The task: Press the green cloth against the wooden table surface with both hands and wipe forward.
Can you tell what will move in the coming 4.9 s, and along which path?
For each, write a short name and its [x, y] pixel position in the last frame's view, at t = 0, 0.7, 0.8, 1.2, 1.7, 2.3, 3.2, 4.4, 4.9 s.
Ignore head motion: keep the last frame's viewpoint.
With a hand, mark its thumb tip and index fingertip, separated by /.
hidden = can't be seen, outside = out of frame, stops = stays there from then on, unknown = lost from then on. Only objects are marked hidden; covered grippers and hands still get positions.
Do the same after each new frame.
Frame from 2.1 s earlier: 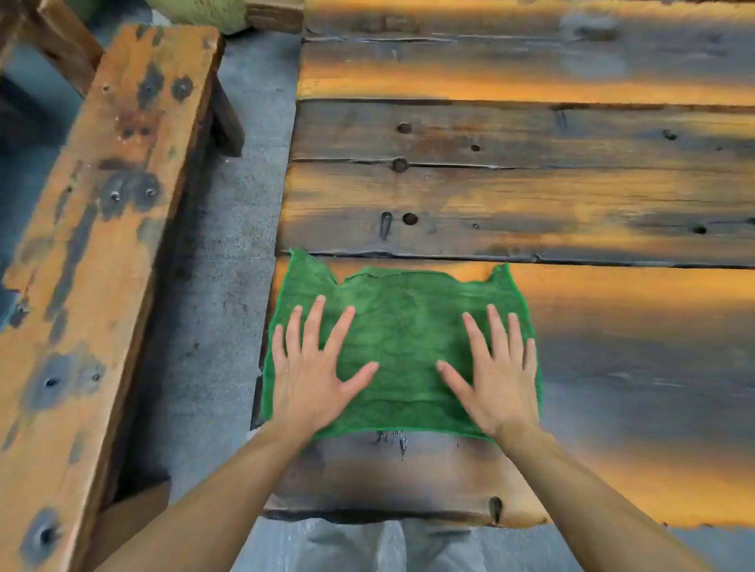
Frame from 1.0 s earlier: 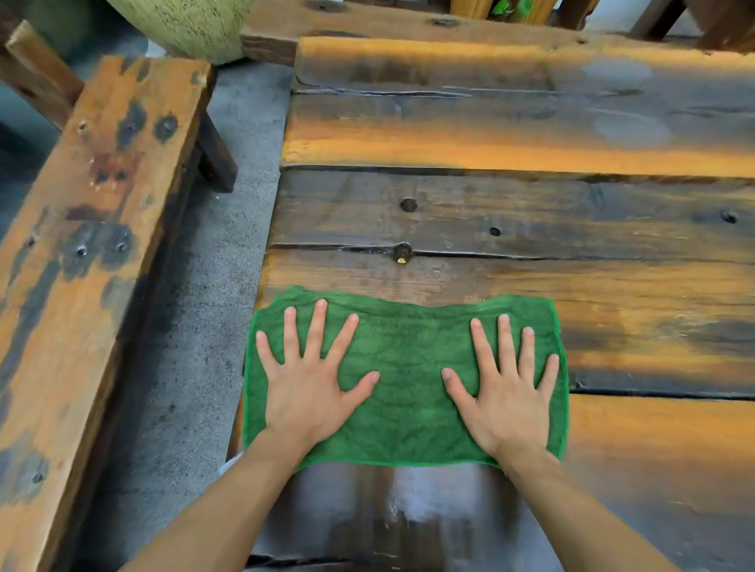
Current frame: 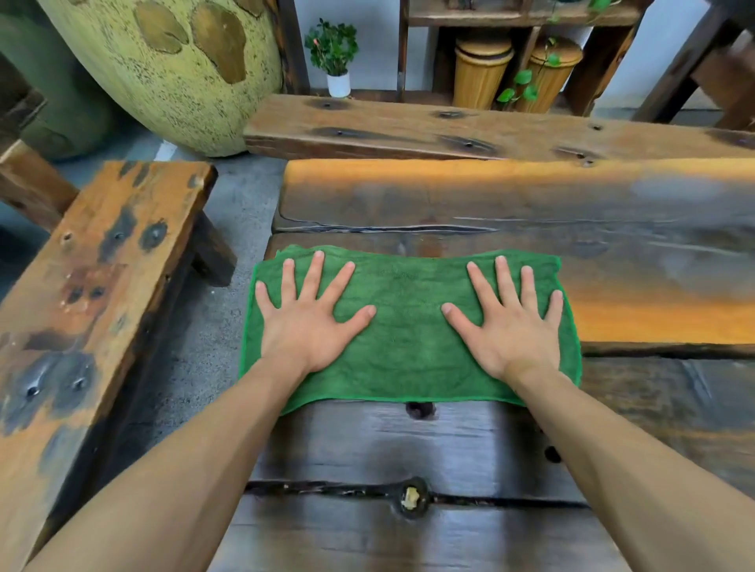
green cloth: [408, 329] [413, 200] [414, 195] [412, 203] [411, 307] [411, 556] outside outside outside
left hand: [371, 303]/[349, 256] [386, 185]/[367, 158] [387, 180]/[367, 154] [386, 196]/[366, 169] [376, 318]/[353, 270] outside/[323, 497] outside outside outside
right hand: [447, 301]/[473, 260] [440, 187]/[462, 161] [440, 182]/[462, 158] [441, 197]/[461, 171] [447, 320]/[472, 272] outside/[496, 484] outside unknown

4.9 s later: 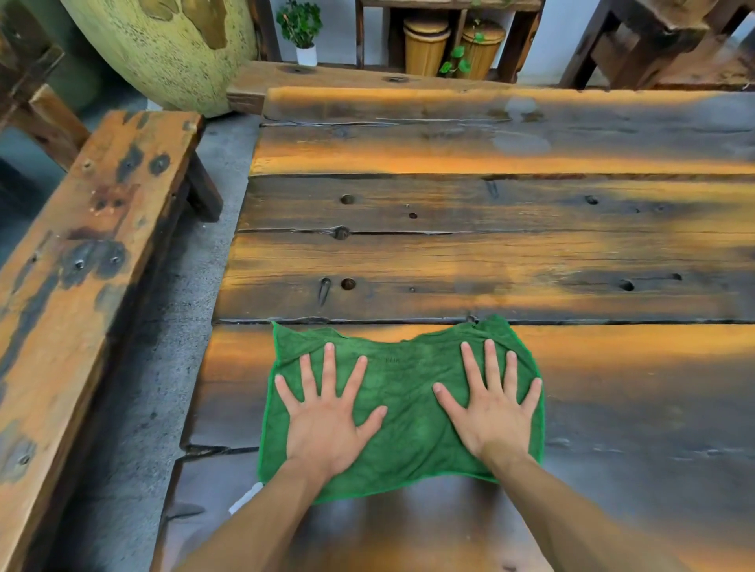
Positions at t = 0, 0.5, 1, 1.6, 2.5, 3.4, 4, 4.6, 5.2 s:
green cloth: [405, 408] [423, 317] [428, 257] [420, 205] [417, 140] [415, 110] [423, 135] [444, 212] [468, 326]
left hand: [383, 402]/[359, 362] [402, 303]/[378, 271] [409, 242]/[388, 211] [403, 186]/[386, 160] [401, 117]/[387, 103] [395, 89]/[382, 75] [408, 124]/[394, 107] [430, 215]/[411, 187] [453, 343]/[423, 301]
right hand: [440, 385]/[470, 342] [452, 293]/[474, 262] [453, 236]/[472, 210] [444, 182]/[463, 163] [437, 116]/[452, 102] [435, 95]/[448, 85] [440, 126]/[455, 111] [465, 218]/[483, 192] [497, 337]/[512, 297]

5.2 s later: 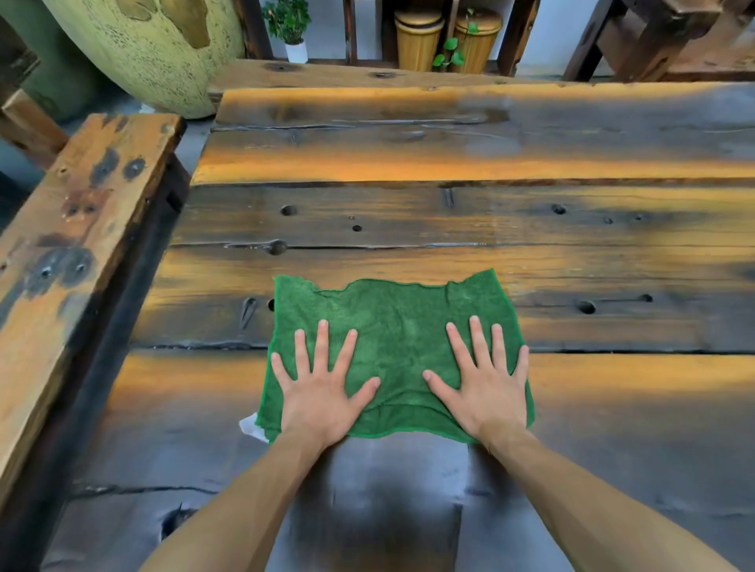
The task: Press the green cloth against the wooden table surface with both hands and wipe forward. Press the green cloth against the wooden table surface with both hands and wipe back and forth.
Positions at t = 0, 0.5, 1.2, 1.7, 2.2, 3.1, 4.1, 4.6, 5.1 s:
green cloth: [398, 357] [394, 497] outside [433, 569] [464, 423] [490, 271] [485, 171] [483, 135] [479, 118]
left hand: [375, 378]/[350, 328] [365, 537]/[339, 463] outside [413, 552]/[384, 484] [440, 408]/[413, 368] [471, 253]/[453, 220] [472, 150]/[456, 127] [470, 115]/[454, 98] [467, 100]/[451, 85]
right hand: [428, 371]/[453, 323] [434, 519]/[463, 451] outside [480, 539]/[517, 481] [503, 392]/[531, 352] [520, 244]/[545, 218] [512, 143]/[532, 127] [507, 112]/[524, 100] [501, 99]/[517, 86]

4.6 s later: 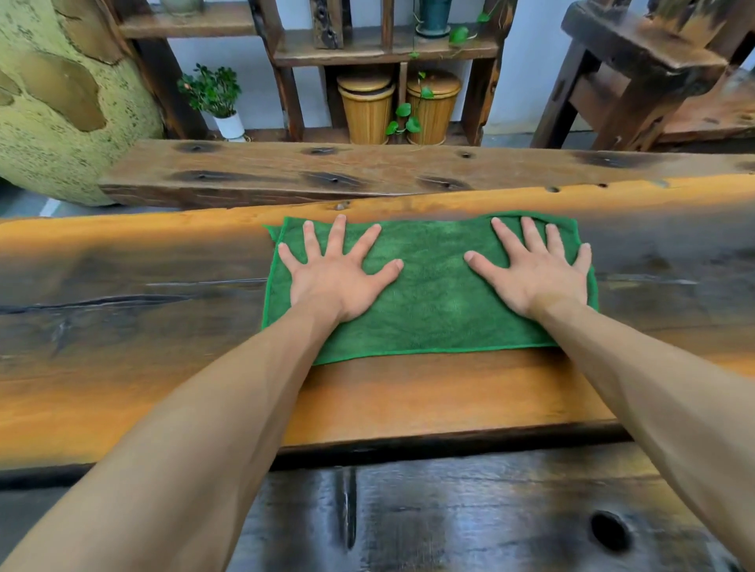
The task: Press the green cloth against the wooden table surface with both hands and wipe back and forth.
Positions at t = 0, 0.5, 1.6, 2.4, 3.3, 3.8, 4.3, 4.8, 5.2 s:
green cloth: [429, 287] [425, 246] [428, 260] outside hidden hidden hidden hidden hidden
left hand: [401, 261]/[375, 224] [399, 227]/[373, 196] [404, 254]/[380, 221] outside unknown
right hand: [468, 254]/[495, 221] [456, 222]/[481, 192] [457, 251]/[479, 218] outside unknown

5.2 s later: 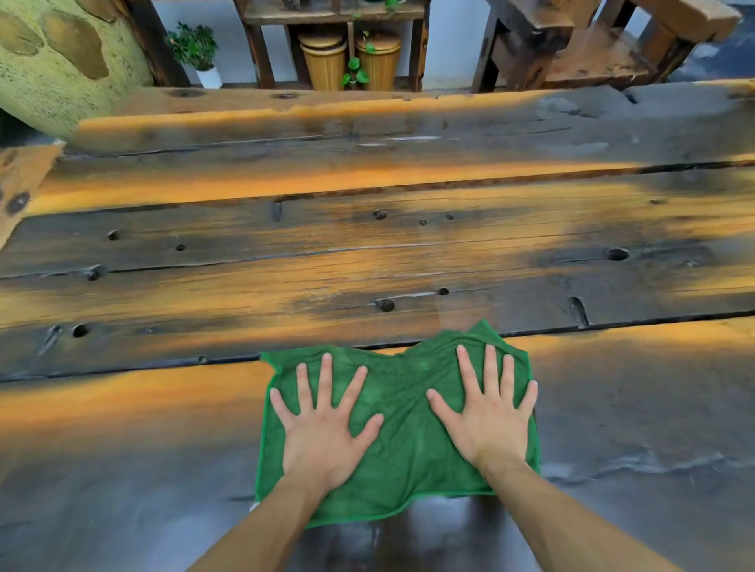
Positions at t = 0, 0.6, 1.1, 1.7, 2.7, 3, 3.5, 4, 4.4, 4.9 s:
green cloth: [399, 427] [416, 302] [409, 248] [404, 194] [404, 125] [403, 126] [412, 151] [425, 198] [434, 250] [447, 333]
left hand: [377, 414]/[358, 375] [395, 285]/[373, 255] [391, 228]/[373, 201] [387, 171]/[372, 152] [388, 109]/[369, 91] [383, 110]/[360, 105] [393, 145]/[376, 128] [406, 204]/[385, 181] [414, 264]/[388, 236] [431, 360]/[399, 317]
right hand: [433, 390]/[465, 345] [439, 274]/[461, 242] [433, 222]/[454, 197] [428, 164]/[445, 147] [423, 106]/[437, 94] [425, 108]/[439, 96] [435, 139]/[449, 125] [447, 201]/[463, 179] [456, 257]/[471, 227] [477, 349]/[489, 307]

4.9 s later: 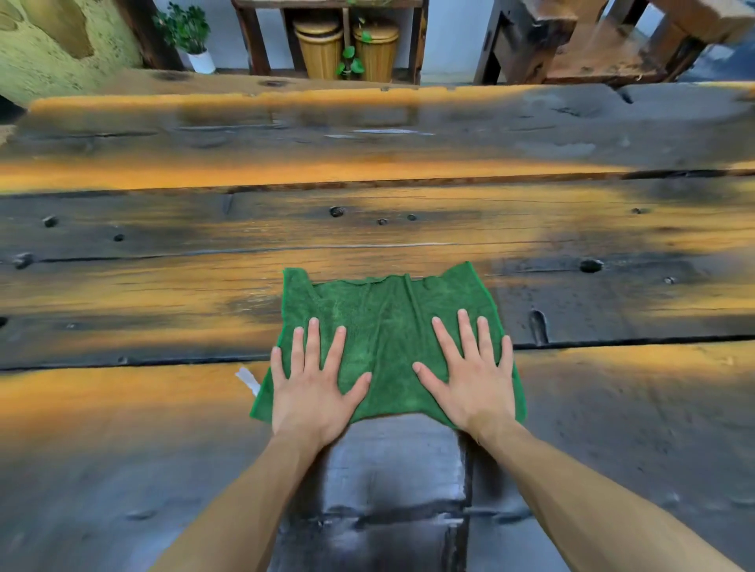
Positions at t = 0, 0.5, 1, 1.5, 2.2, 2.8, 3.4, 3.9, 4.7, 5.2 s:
green cloth: [389, 347] [392, 529] outside outside [464, 438] [477, 298] [465, 226] [454, 166] [445, 112] [456, 126]
left hand: [366, 376]/[339, 326] [359, 570]/[326, 486] outside outside [433, 407]/[407, 366] [448, 273]/[422, 243] [441, 201]/[422, 177] [435, 142]/[417, 123] [428, 92]/[409, 80] [437, 121]/[419, 106]
right hand: [419, 366]/[439, 319] [437, 558]/[461, 476] outside outside [514, 382]/[537, 344] [507, 258]/[527, 229] [497, 193]/[512, 171] [481, 137]/[494, 119] [471, 90]/[482, 81] [480, 118]/[490, 105]

